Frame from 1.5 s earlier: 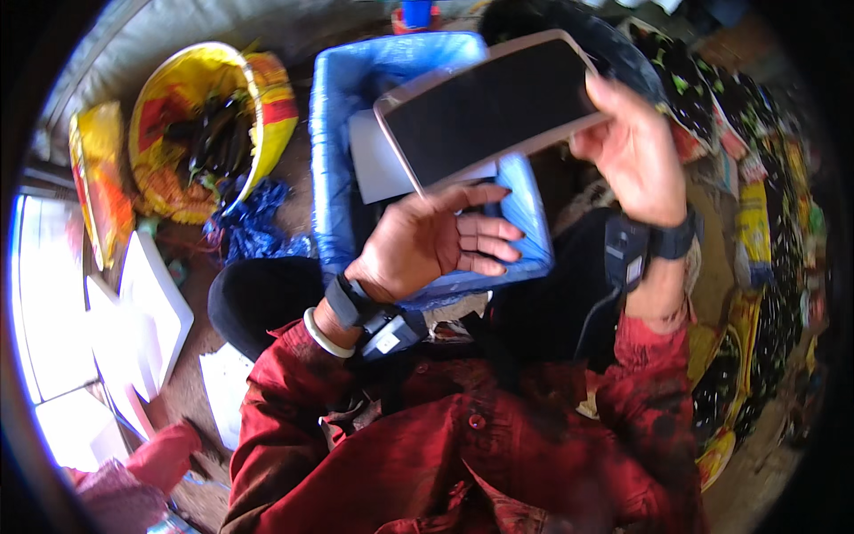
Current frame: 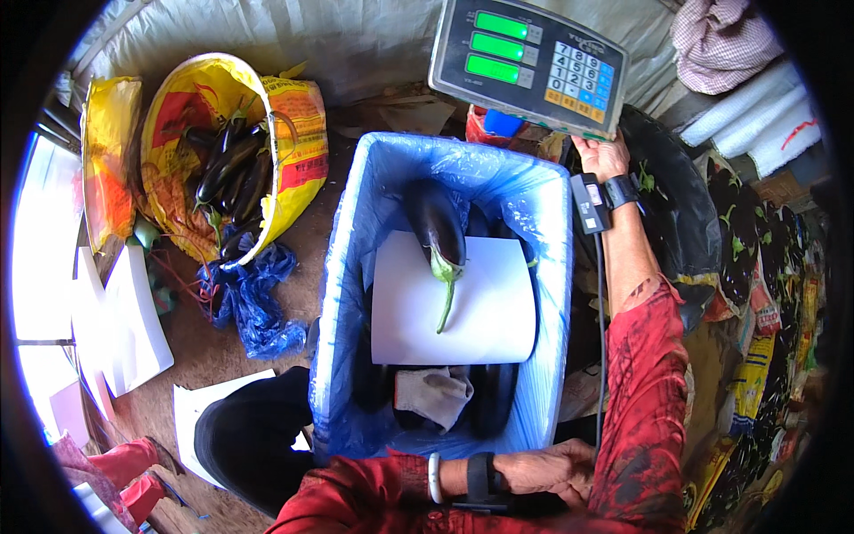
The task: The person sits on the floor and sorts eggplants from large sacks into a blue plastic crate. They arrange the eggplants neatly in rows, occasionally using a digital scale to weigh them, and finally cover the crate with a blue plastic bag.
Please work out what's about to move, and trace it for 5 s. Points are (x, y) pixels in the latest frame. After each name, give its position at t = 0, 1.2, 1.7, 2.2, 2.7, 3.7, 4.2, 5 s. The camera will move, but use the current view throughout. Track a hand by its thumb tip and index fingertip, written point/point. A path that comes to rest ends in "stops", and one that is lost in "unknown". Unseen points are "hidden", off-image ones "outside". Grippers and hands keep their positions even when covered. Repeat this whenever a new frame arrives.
white knit glove with orange cuff: (432, 395) (432, 395) (432, 395) (429, 380) (457, 433) (400, 446) (458, 417) (444, 468)
left hand: (583, 489)/(622, 478) (600, 431)/(605, 431) outside (414, 461)/(439, 450) (417, 380)/(441, 386) (363, 407)/(444, 390) (418, 368)/(448, 380) (465, 453)/(459, 446)
right hand: (595, 121)/(600, 110) (556, 117)/(559, 113) (601, 303)/(587, 289) (433, 363)/(430, 347) (502, 418)/(470, 395) (495, 483)/(460, 470) (496, 444)/(493, 434) (468, 455)/(463, 440)

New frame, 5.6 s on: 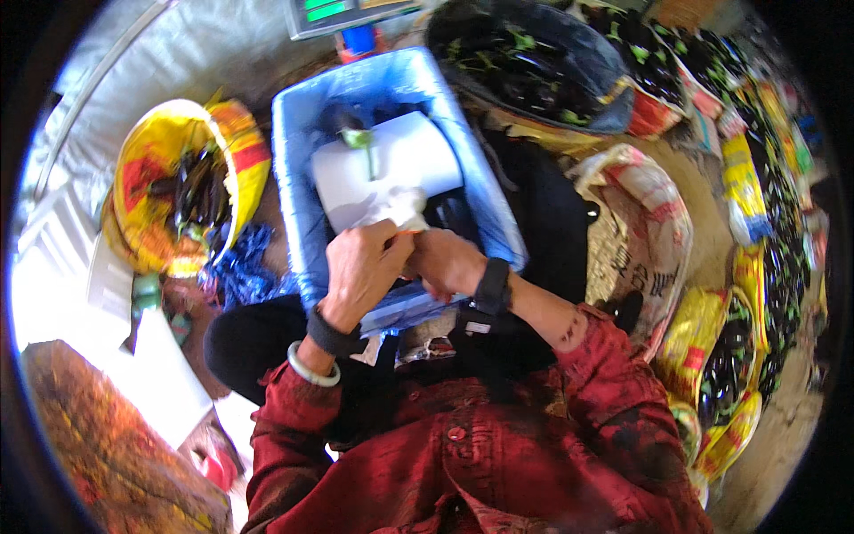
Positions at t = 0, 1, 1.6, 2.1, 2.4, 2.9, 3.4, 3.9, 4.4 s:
white knit glove with orange cuff: (398, 211) hidden (416, 166) (428, 167) (432, 163) (400, 146) (426, 137) (580, 139) (601, 266)
purple eggplant with green stem: (347, 123) (347, 123) (347, 123) (347, 123) (347, 123) (347, 123) (347, 123) (349, 122) (314, 134)
left hand: (407, 235)/(392, 246) (443, 224)/(434, 234) (445, 219)/(437, 219) (386, 193)/(380, 198) (411, 189)/(396, 170) (395, 176)/(398, 170) (421, 205)/(417, 224) (336, 119)/(331, 122) (319, 132)/(307, 122)
right hand: (404, 265)/(409, 274) (412, 216)/(402, 204) (445, 111)/(381, 140) (393, 186)/(379, 169) (399, 209)/(383, 183) (396, 181)/(377, 159) (434, 78)/(381, 81) (594, 93)/(554, 90) (588, 260)/(596, 247)

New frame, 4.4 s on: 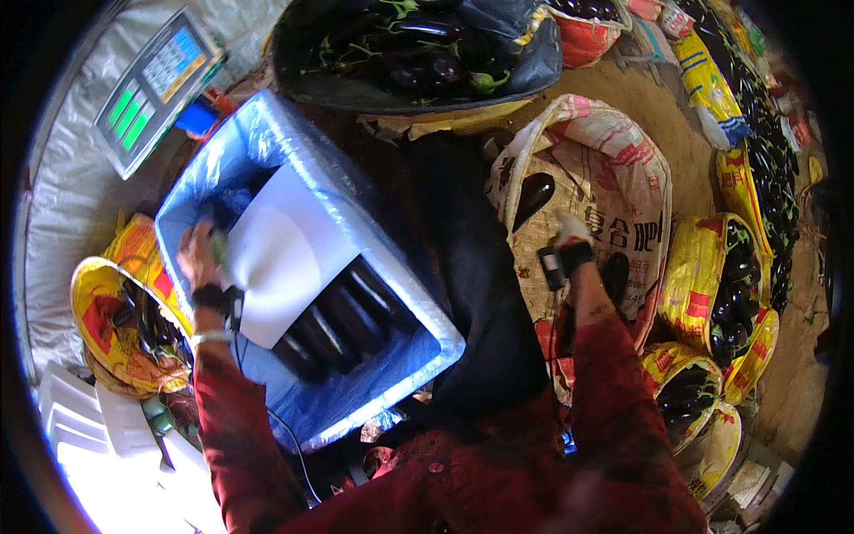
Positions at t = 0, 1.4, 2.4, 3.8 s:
white knit glove with orange cuff: (571, 230) (270, 243) (390, 197) (600, 239)
purple eggplant with green stem: (531, 198) (250, 242) (227, 209) (216, 211)
purple eggplant with green stem: hidden hidden (574, 319) (537, 193)
left hand: (211, 230)/(198, 222) (220, 238)/(200, 235) (229, 236)/(223, 215) (237, 233)/(225, 209)
right hand: (555, 227)/(560, 209) (205, 218)/(218, 253) (388, 204)/(380, 181) (596, 166)/(497, 170)

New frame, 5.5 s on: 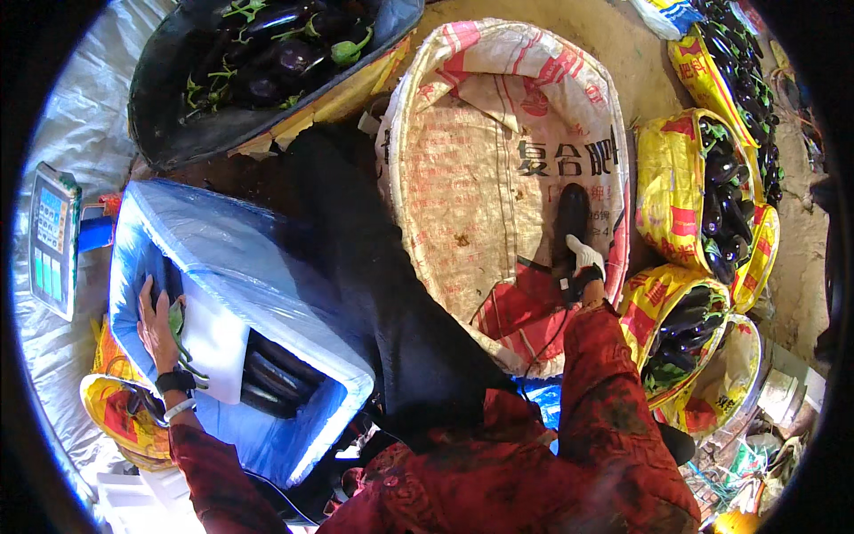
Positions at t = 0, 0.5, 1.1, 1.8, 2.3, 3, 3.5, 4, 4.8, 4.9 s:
white knit glove with orange cuff: (584, 256) (563, 225) (199, 290) (207, 255) (251, 340) (621, 309) (641, 285) (646, 229) (640, 133) (660, 117)
purple eggplant with green stem: (572, 223) (535, 177) (142, 278) (166, 251) (173, 265) stops
white and red woven sack basket: (507, 194) (507, 194) (507, 194) (507, 194) (507, 194) (512, 185) (561, 163) (545, 129) (583, 66) (597, 52)
left hand: (162, 303)/(162, 290) (178, 298)/(167, 292) (179, 274)/(167, 262) (178, 273)/(166, 261) (186, 282)/(174, 264) (283, 288)/(276, 262) (278, 273)/(272, 260) (275, 256)/(272, 241) (287, 295)/(282, 284) (288, 296)/(283, 285)
right hand: (570, 233)/(577, 250) (541, 193)/(532, 186) (142, 315)/(157, 234) (184, 277)/(174, 248) (199, 340)/(194, 301) (620, 271)/(603, 286) (643, 248)/(628, 247) (546, 243)/(549, 244) (622, 108)/(627, 114) (650, 76)/(642, 91)

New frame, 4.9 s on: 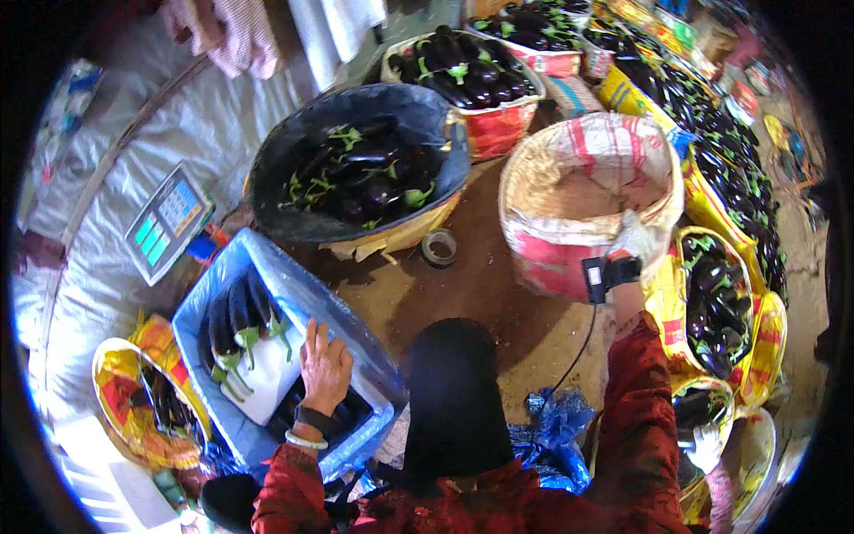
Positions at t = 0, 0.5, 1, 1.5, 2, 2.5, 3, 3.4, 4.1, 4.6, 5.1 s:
white knit glove with orange cuff: (636, 243) (649, 231) (524, 153) (439, 148) (362, 317) (366, 365) (374, 377) (472, 373) (596, 321) (632, 312) (608, 350)
left hand: (344, 352)/(341, 346) (350, 345)/(345, 341) (359, 343)/(353, 332) (494, 405)/(468, 350) (521, 502)/(531, 493) (494, 532)/(500, 533) outside unknown
right hand: (626, 211)/(622, 225) (641, 192)/(626, 191) (495, 113)/(464, 93) (384, 86)/(337, 82) (315, 329)/(329, 297) (329, 367)/(344, 324) (338, 372)/(359, 338) (448, 334)/(458, 343) (585, 291)/(575, 303) (621, 284)/(611, 298) (603, 318)/(593, 329)

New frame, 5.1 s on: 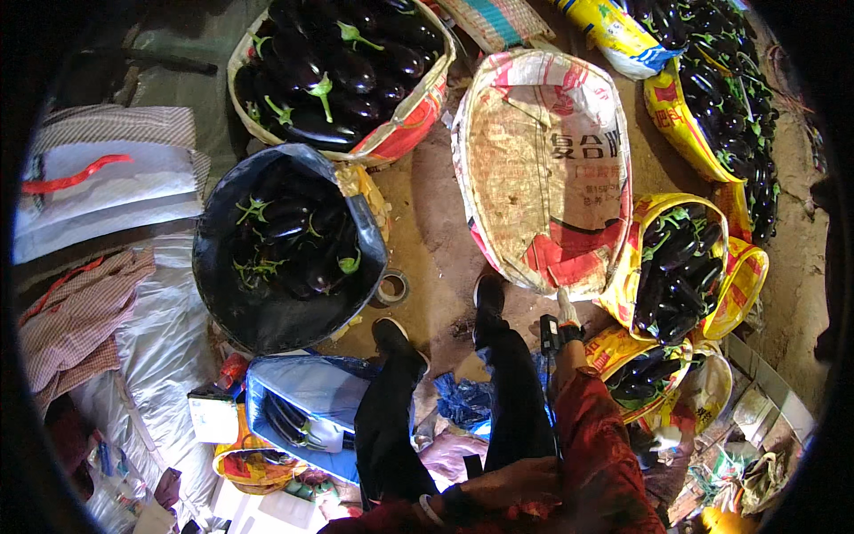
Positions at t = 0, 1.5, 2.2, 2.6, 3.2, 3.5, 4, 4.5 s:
white knit glove with orange cuff: (567, 314) hidden outside (458, 129) (469, 107) (463, 116) (470, 110) (547, 166)
white and red woven sack basket: (543, 171) (712, 75) outside stops
woven sack basket full of large eggplants: (342, 73) (342, 73) (342, 73) (342, 73) (351, 77) (347, 70) (341, 70) (368, 82)
left hand: (552, 480)/(573, 474) (735, 449)/(731, 440) (800, 164)/(800, 190) (683, 210)/(705, 195) (439, 176)/(427, 178) (406, 152)/(382, 144) (413, 152)/(405, 144) (486, 199)/(472, 191)

